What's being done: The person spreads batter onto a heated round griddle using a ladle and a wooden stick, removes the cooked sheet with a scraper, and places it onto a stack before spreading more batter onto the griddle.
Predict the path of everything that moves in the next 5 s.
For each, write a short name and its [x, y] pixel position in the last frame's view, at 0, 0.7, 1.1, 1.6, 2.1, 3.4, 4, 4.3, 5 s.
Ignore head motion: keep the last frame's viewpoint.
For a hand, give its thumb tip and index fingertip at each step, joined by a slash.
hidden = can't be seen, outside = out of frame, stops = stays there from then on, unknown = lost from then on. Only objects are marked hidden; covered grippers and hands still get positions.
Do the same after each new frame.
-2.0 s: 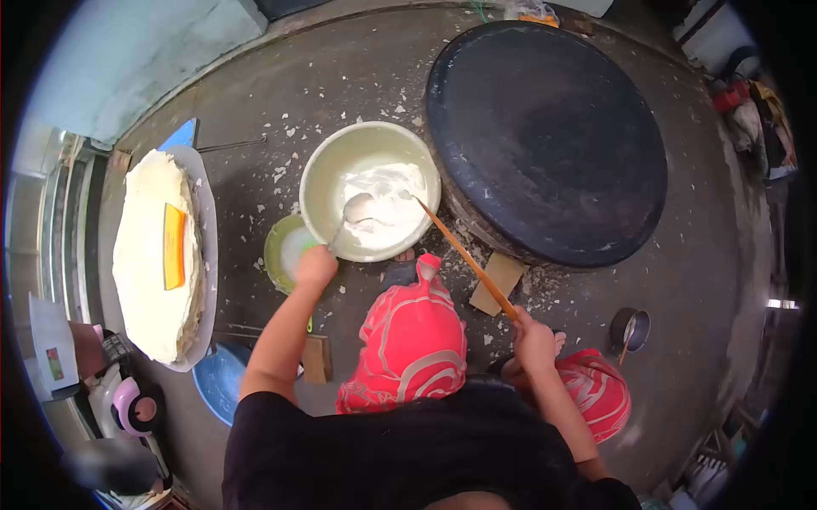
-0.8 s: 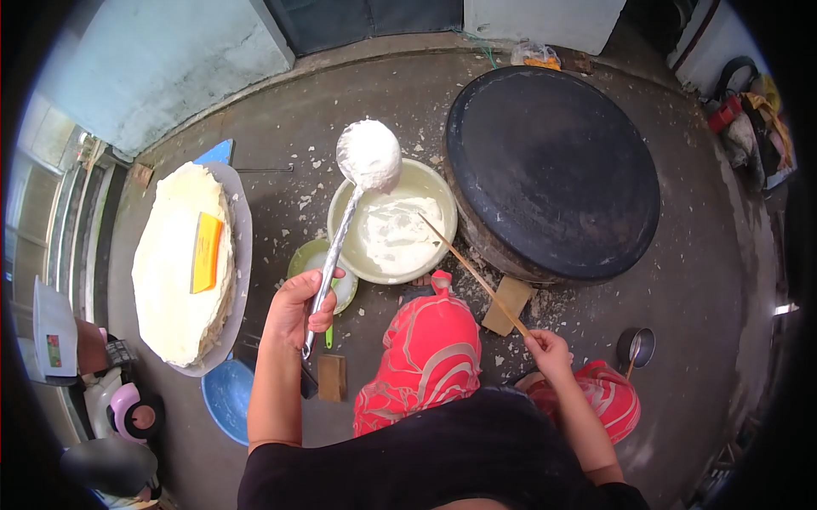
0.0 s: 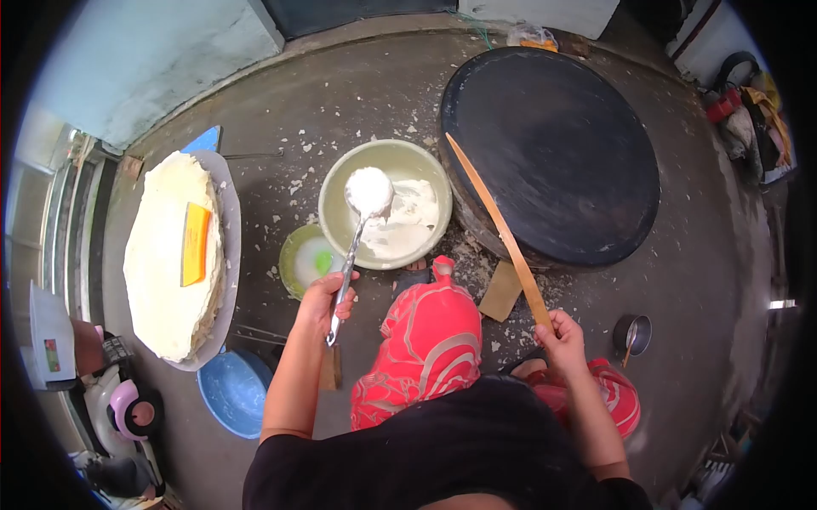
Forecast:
metal ladle: [356, 240] [436, 86] [468, 121] [465, 114] [470, 56] [385, 224] stops
long wooden spreading stick: [507, 237] [557, 171] [533, 150] [532, 150] [528, 165] [519, 115] [559, 110] [567, 99] [584, 101]
left hand: [341, 276]/[355, 277] [421, 124]/[441, 120] [470, 150]/[474, 143] [465, 154]/[458, 139] [461, 75]/[481, 75] [376, 244]/[391, 233] stops
right hand: [538, 326]/[536, 317] [580, 255]/[587, 228] [568, 214]/[566, 186] [560, 205]/[559, 181] [573, 220]/[563, 195] [542, 165]/[544, 140] [570, 146]/[572, 128] [578, 138]/[581, 118] [583, 140]/[589, 119]

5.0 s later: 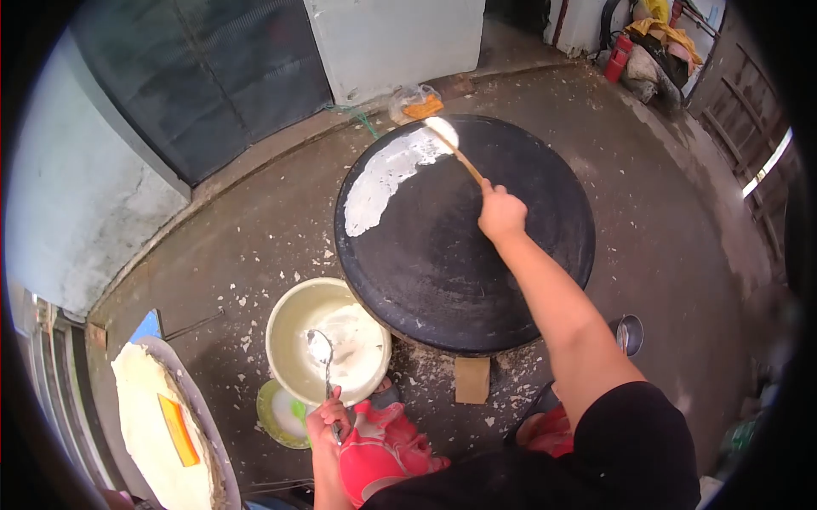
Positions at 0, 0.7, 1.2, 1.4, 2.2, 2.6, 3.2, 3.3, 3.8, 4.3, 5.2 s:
metal ladle: [328, 380] [327, 380] [325, 380] [326, 382] [292, 398] [305, 405] [312, 404] [312, 406] [310, 406] [308, 409] [303, 415]
long wooden spreading stick: [472, 170] [499, 173] [494, 199] [516, 173] [558, 191] [552, 189] [522, 201] [503, 207] [482, 227] [516, 219] [458, 277]
left hand: [328, 398]/[335, 388] [326, 399]/[332, 389] [325, 396]/[332, 385] [325, 401]/[332, 390] [292, 420]/[301, 406] [306, 427]/[317, 410] [311, 425]/[325, 413] [311, 426]/[325, 413] [311, 427]/[324, 415] [308, 430]/[322, 418] [304, 434]/[318, 422]
right hand: [485, 213]/[485, 187] [510, 210]/[514, 186] [501, 240]/[509, 209] [521, 206]/[526, 186] [578, 217]/[569, 205] [563, 217]/[557, 209] [540, 223]/[535, 214] [517, 225]/[512, 215] [502, 246]/[497, 234] [538, 255]/[534, 242] [491, 296]/[483, 282]

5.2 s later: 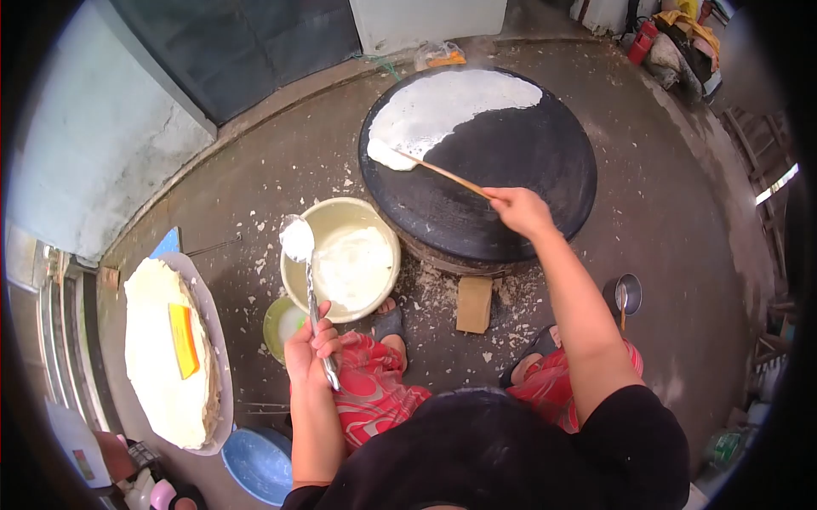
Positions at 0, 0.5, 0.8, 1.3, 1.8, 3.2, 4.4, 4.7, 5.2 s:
metal ladle: [311, 296] [306, 310] [300, 315] [291, 315] [286, 317] [291, 320] [305, 316] [309, 311] [318, 303]
long wooden spreading stick: [466, 184] [465, 240] [487, 207] [366, 201] [384, 214] [434, 251] [531, 270] [544, 260] [574, 241]
left hand: [309, 317]/[325, 304] [301, 325]/[318, 311] [294, 330]/[313, 316] [288, 334]/[304, 320] [283, 340]/[300, 325] [286, 338]/[302, 329] [298, 329]/[316, 321] unknown
right hand: [495, 203]/[488, 191] [499, 275]/[496, 254] [486, 234]/[495, 224] [374, 246]/[382, 211] [381, 248]/[394, 212] [426, 294]/[441, 256] [528, 300]/[533, 275] [550, 292]/[550, 269] [577, 276]/[580, 253]

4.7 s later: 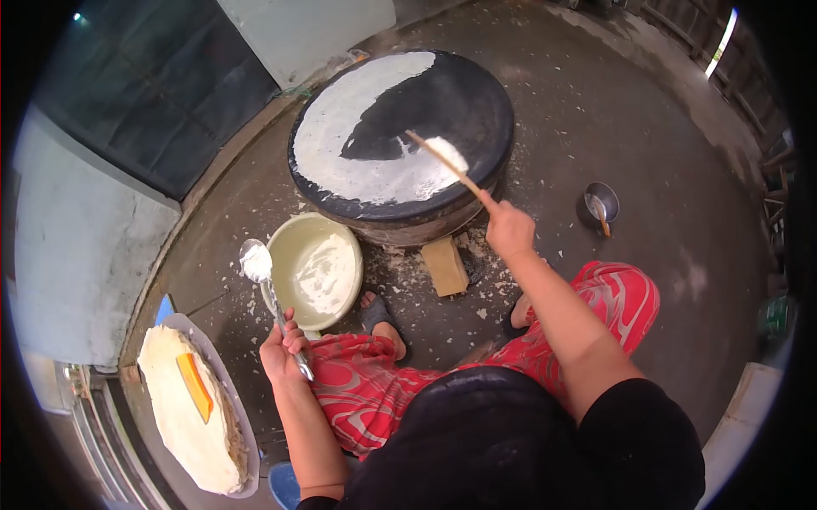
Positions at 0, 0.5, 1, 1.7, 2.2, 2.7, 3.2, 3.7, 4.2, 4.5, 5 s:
metal ladle: [275, 308] [279, 298] [283, 285] [284, 280] [288, 270] [287, 262] [293, 254] [293, 259] [289, 268] [283, 279] [276, 288]
long wooden spreading stick: [474, 189] [497, 161] [488, 156] [511, 102] [492, 91] [505, 83] [496, 71] [486, 71] [446, 95] [449, 110] [448, 109]
right hand: [494, 216]/[483, 195] [516, 192]/[508, 169] [513, 181]/[503, 162] [534, 118]/[520, 104] [511, 103]/[497, 90] [524, 96]/[507, 87] [522, 81]/[502, 67] [499, 87]/[493, 84] [463, 101]/[457, 99] [461, 117]/[454, 113] [459, 113]/[453, 109]

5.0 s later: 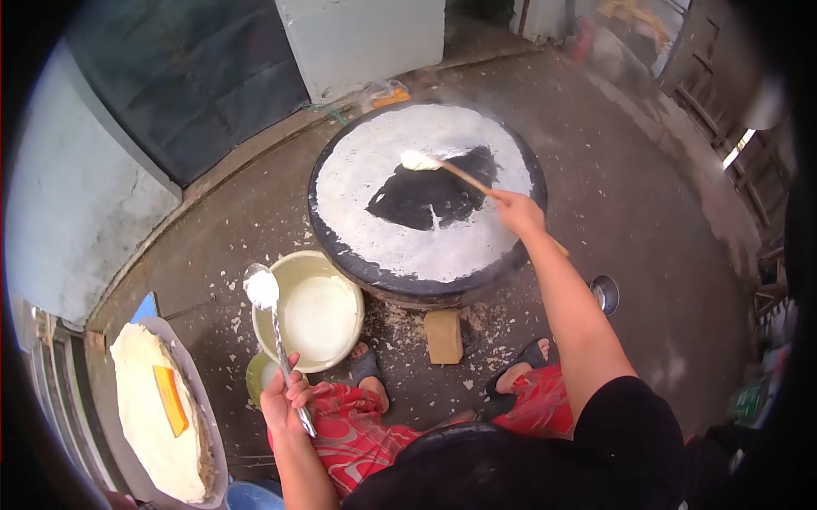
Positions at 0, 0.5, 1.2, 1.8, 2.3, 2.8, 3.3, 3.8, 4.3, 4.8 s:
long wooden spreading stick: [492, 194] [448, 204] [429, 220] [413, 245] [454, 238] [455, 243] [500, 209] [505, 216] [524, 206] [540, 209]
right hand: [502, 202]/[496, 194] [464, 214]/[460, 206] [447, 231]/[440, 223] [435, 276]/[425, 254] [468, 263]/[462, 237] [470, 275]/[466, 249] [508, 243]/[506, 222] [512, 246]/[514, 226] [535, 224]/[532, 212] [545, 221]/[539, 213]

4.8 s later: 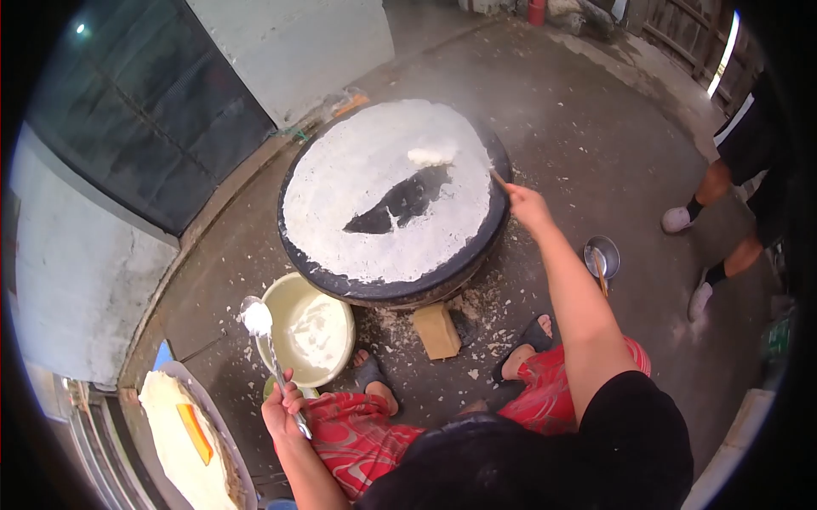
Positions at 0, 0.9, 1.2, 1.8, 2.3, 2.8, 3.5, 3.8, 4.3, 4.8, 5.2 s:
metal ladle: [277, 366] [276, 372] [275, 374] [276, 378] [277, 378] [277, 375] [281, 372] [283, 370] [309, 373] [349, 309] [339, 313]
long wooden spreading stick: [503, 184] [426, 231] [423, 240] [402, 276] [458, 247] [463, 261] [491, 234] [474, 251] [459, 270] [445, 276] [436, 285]
left hand: [274, 383]/[287, 371] [275, 387]/[287, 377] [274, 389]/[287, 379] [274, 393]/[287, 383] [275, 391]/[289, 381] [276, 388]/[288, 379] [280, 386]/[291, 377] [279, 384]/[295, 375] [303, 397]/[321, 389] [357, 328]/[367, 332] [332, 326]/[351, 316]
right hand: [511, 196]/[504, 188] [447, 243]/[441, 233] [439, 249]/[430, 239] [429, 299]/[414, 280] [474, 276]/[466, 250] [478, 292]/[475, 262] [517, 248]/[509, 241] [492, 268]/[487, 257] [482, 285]/[472, 275] [465, 302]/[457, 288] [449, 297]/[442, 282]

